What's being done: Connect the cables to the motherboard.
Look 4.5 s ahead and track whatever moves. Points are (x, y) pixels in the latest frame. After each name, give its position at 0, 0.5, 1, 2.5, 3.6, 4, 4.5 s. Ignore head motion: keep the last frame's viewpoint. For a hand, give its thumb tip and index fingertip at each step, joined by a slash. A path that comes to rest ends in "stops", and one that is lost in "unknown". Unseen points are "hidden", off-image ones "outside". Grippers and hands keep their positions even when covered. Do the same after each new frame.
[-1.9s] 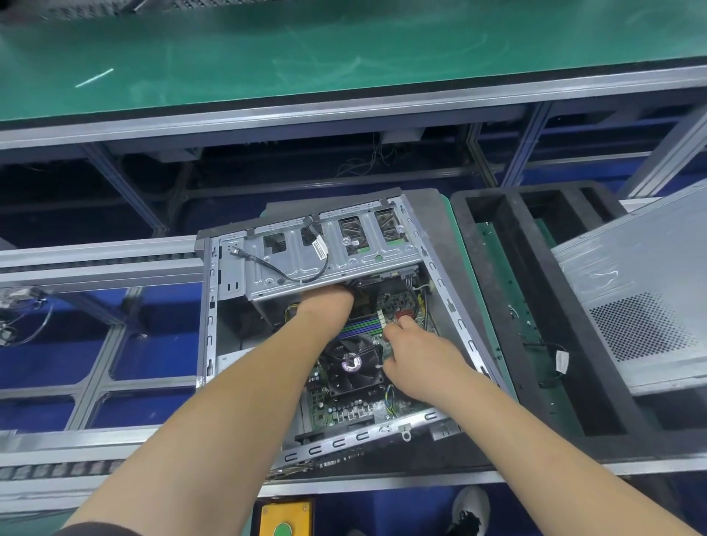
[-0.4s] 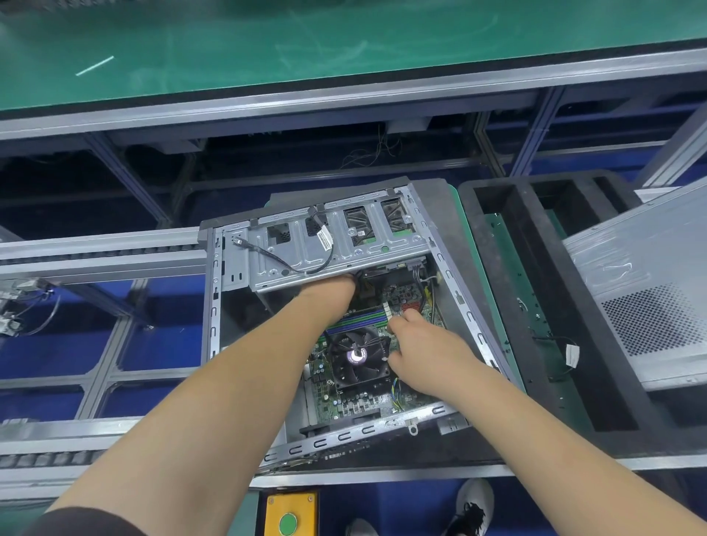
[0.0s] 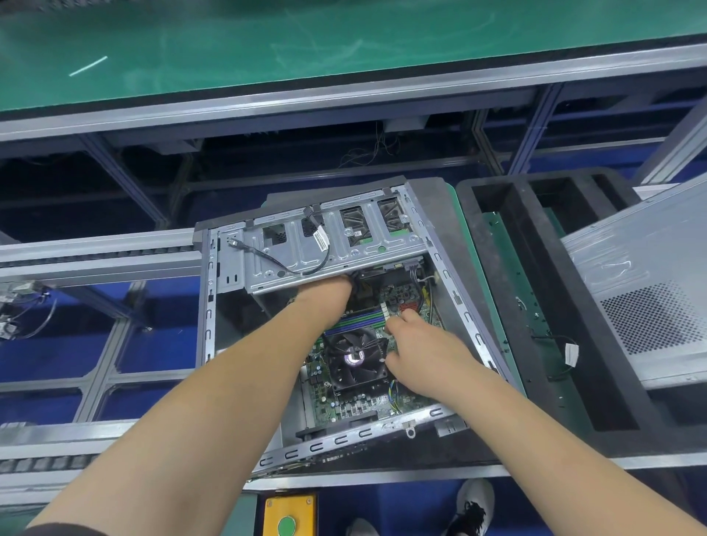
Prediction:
left hand: (325, 297)/(338, 297) (329, 299)/(339, 297) (351, 294)/(347, 297) (341, 300)/(340, 303) (341, 296)/(338, 297) (327, 303)/(336, 302) (323, 299)/(337, 292)
right hand: (390, 348)/(391, 332) (390, 347)/(391, 332) (408, 351)/(388, 320) (386, 317)/(379, 303) (382, 316)/(376, 310) stops

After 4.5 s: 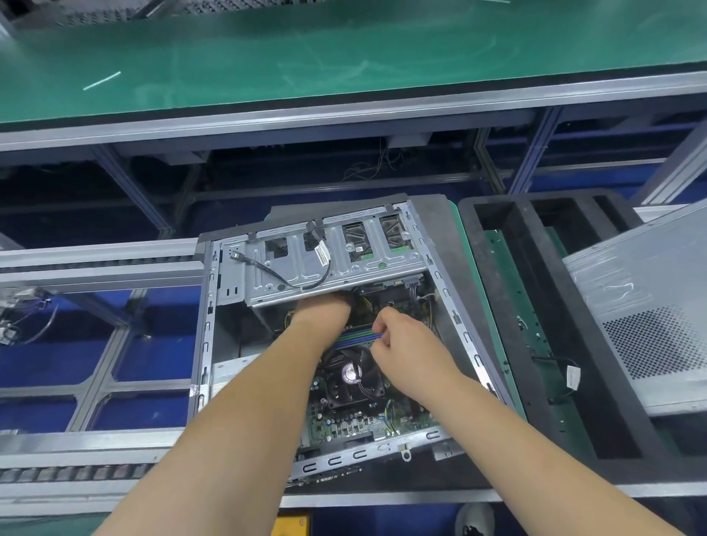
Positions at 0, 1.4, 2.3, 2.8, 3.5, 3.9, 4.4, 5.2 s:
short black cable with white tag: (566, 375) (566, 375) (566, 375) (566, 375) (566, 375) (566, 375) (566, 375) (555, 319)
yellow and black power cable bundle: (358, 307) (352, 306) (355, 312) (340, 312) (356, 312) (352, 308) (360, 306) (316, 320)
left hand: (323, 313)/(337, 306) (339, 309)/(340, 302) (335, 326)/(335, 318) (299, 336)/(307, 309) (350, 326)/(342, 325) (324, 323)/(330, 313) (357, 316)/(355, 323) (567, 315)/(572, 306)
right hand: (381, 336)/(375, 330) (380, 337)/(374, 331) (387, 332)/(380, 329) (387, 332)/(364, 328) (378, 318)/(373, 311) (394, 315)/(383, 305) (599, 320)/(583, 321) (571, 313)/(565, 318)

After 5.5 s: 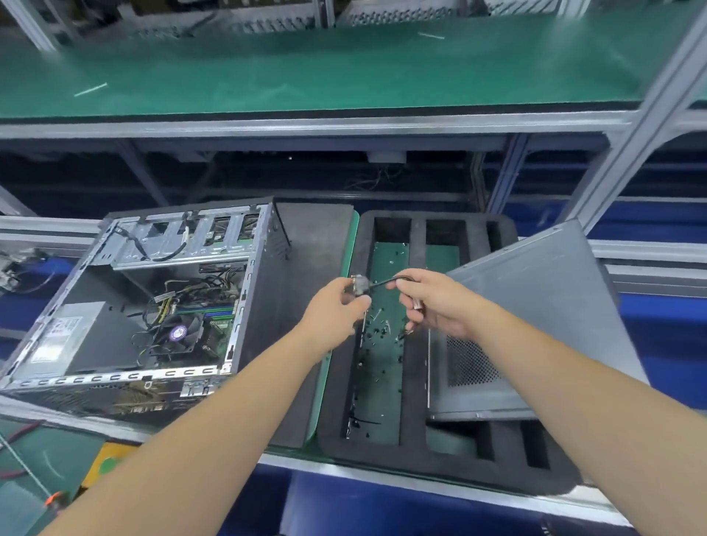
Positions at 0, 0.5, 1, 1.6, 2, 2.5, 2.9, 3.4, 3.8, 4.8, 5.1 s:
grey metal side panel: (536, 315) (536, 315) (536, 315) (536, 315) (536, 315) (536, 315) (536, 315) (511, 331) (524, 333) (456, 239) (466, 273)
short black cable with white tag: (382, 283) (373, 330) (381, 360) stops
left hand: (365, 296)/(363, 288) (367, 306)/(367, 311) (379, 312)/(378, 310) (143, 282)/(159, 281) (213, 284)/(217, 283) (233, 275)/(237, 277) (250, 318)/(236, 329) (279, 256)/(273, 260) (461, 282)/(456, 302) (454, 159)/(448, 168) (495, 206)/(485, 206)
right hand: (396, 286)/(386, 293) (486, 319)/(469, 312) (462, 325)/(455, 320) (231, 264)/(226, 275) (253, 266)/(271, 253) (253, 263)/(275, 251) (260, 254)/(270, 259) (495, 253)/(504, 248) (583, 282)/(598, 277) (490, 233)/(475, 261) (510, 208)/(470, 248)

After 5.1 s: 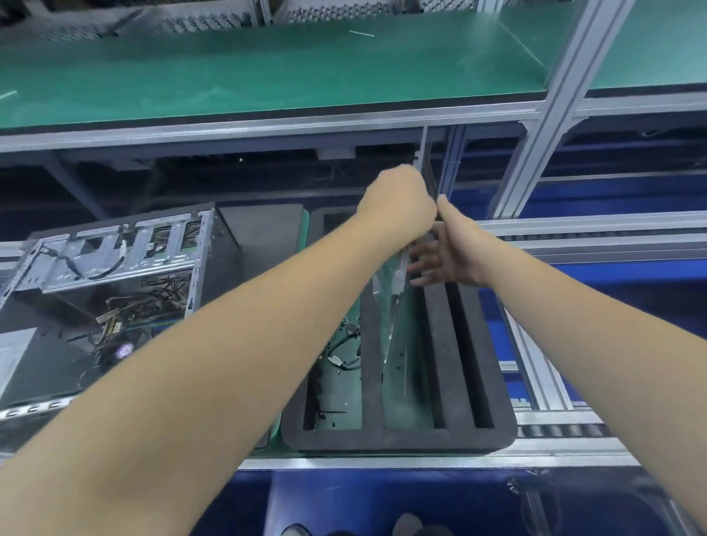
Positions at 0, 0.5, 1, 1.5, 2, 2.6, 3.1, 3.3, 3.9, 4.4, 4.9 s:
grey metal side panel: (403, 260) (470, 301) (461, 307) (453, 302) stops
short black cable with white tag: (342, 351) (344, 347) (353, 348) (352, 316) (281, 251) (253, 275) (165, 302) (151, 302) (208, 319) (216, 315) (221, 311)
left hand: (418, 196)/(410, 196) (332, 343)/(329, 346) (325, 370)/(333, 356) (327, 288)/(340, 293) (236, 224)/(250, 216) (190, 243)/(202, 234) (103, 258)/(114, 254) (92, 270)/(102, 267) (160, 293)/(160, 305) (169, 295)/(171, 296) (178, 285)/(181, 289)
right hand: (436, 197)/(407, 237) (494, 247)/(514, 238) (418, 290)/(423, 268) (379, 280)/(369, 285) (296, 245)/(296, 257) (274, 254)/(287, 258) (183, 261)/(168, 271) (154, 275)/(145, 283) (184, 323)/(191, 323) (197, 319)/(197, 321) (199, 320)/(192, 324)

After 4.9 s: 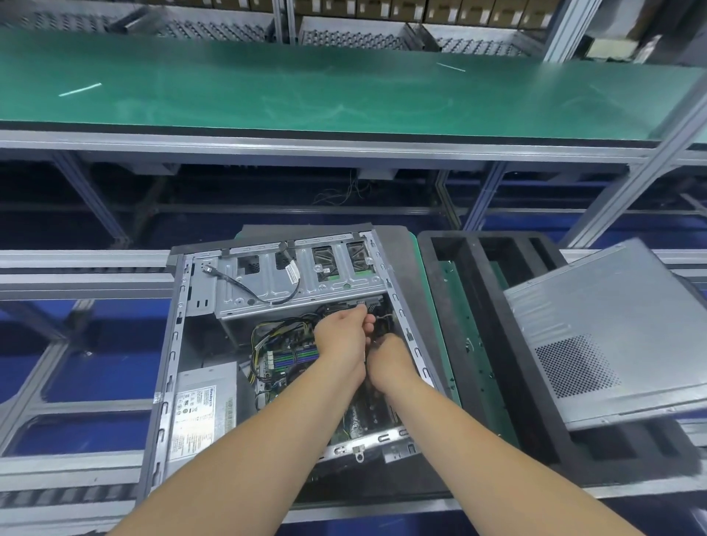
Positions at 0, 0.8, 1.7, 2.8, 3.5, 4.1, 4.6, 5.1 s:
black SATA cable with white tag: (267, 302) (267, 302) (267, 302) (267, 302) (266, 283) (367, 280) (321, 271) (339, 314)
short black cable with white tag: (369, 337) (372, 333) (373, 334) (344, 328) (454, 283) hidden hidden (478, 372)
left hand: (362, 311)/(368, 315) (361, 316)/(368, 317) (360, 316)/(369, 319) (328, 317)/(333, 310) (297, 282)/(289, 279) (371, 289)/(365, 285) (307, 257)/(314, 252) (317, 302)/(322, 307)
right hand: (378, 349)/(369, 353) (380, 349)/(377, 352) (383, 345)/(378, 350) (345, 332)/(336, 321) (445, 299)/(454, 270) (361, 250)/(355, 273) (332, 268)/(311, 277) (364, 324)/(353, 335)

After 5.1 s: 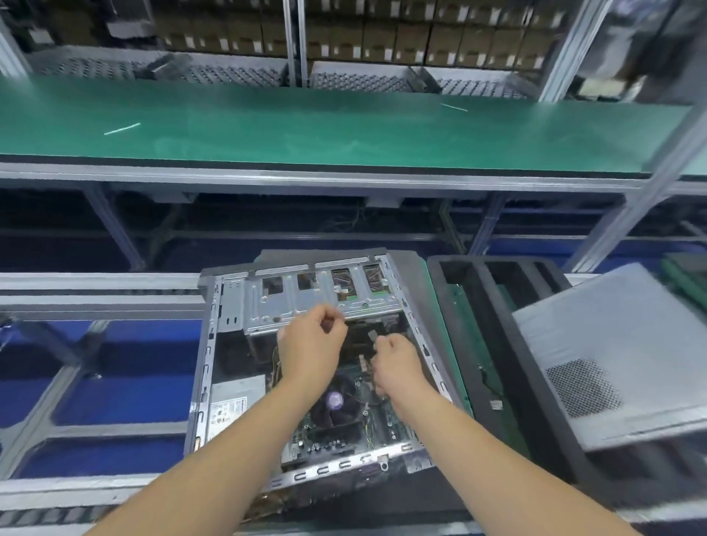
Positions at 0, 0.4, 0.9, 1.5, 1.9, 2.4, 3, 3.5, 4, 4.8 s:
black SATA cable with white tag: (359, 332) (375, 347) (374, 345) (370, 347) (365, 344) (364, 343) (366, 348) (327, 348) (329, 344) (354, 327)
left hand: (339, 319)/(344, 323) (375, 342)/(380, 341) (380, 332)/(381, 333) (352, 306)/(357, 332) (346, 310)/(345, 327) (345, 311)/(346, 330) (329, 381)/(333, 378) (308, 351)/(312, 344) (314, 333)/(315, 333) (322, 305)/(336, 310)
right hand: (382, 341)/(372, 352) (387, 335)/(376, 349) (386, 330)/(372, 346) (383, 333)/(374, 342) (379, 340)/(374, 344) (381, 334)/(374, 339) (377, 346)/(386, 339) (326, 357)/(328, 365) (331, 355)/(336, 365) (379, 329)/(366, 327)

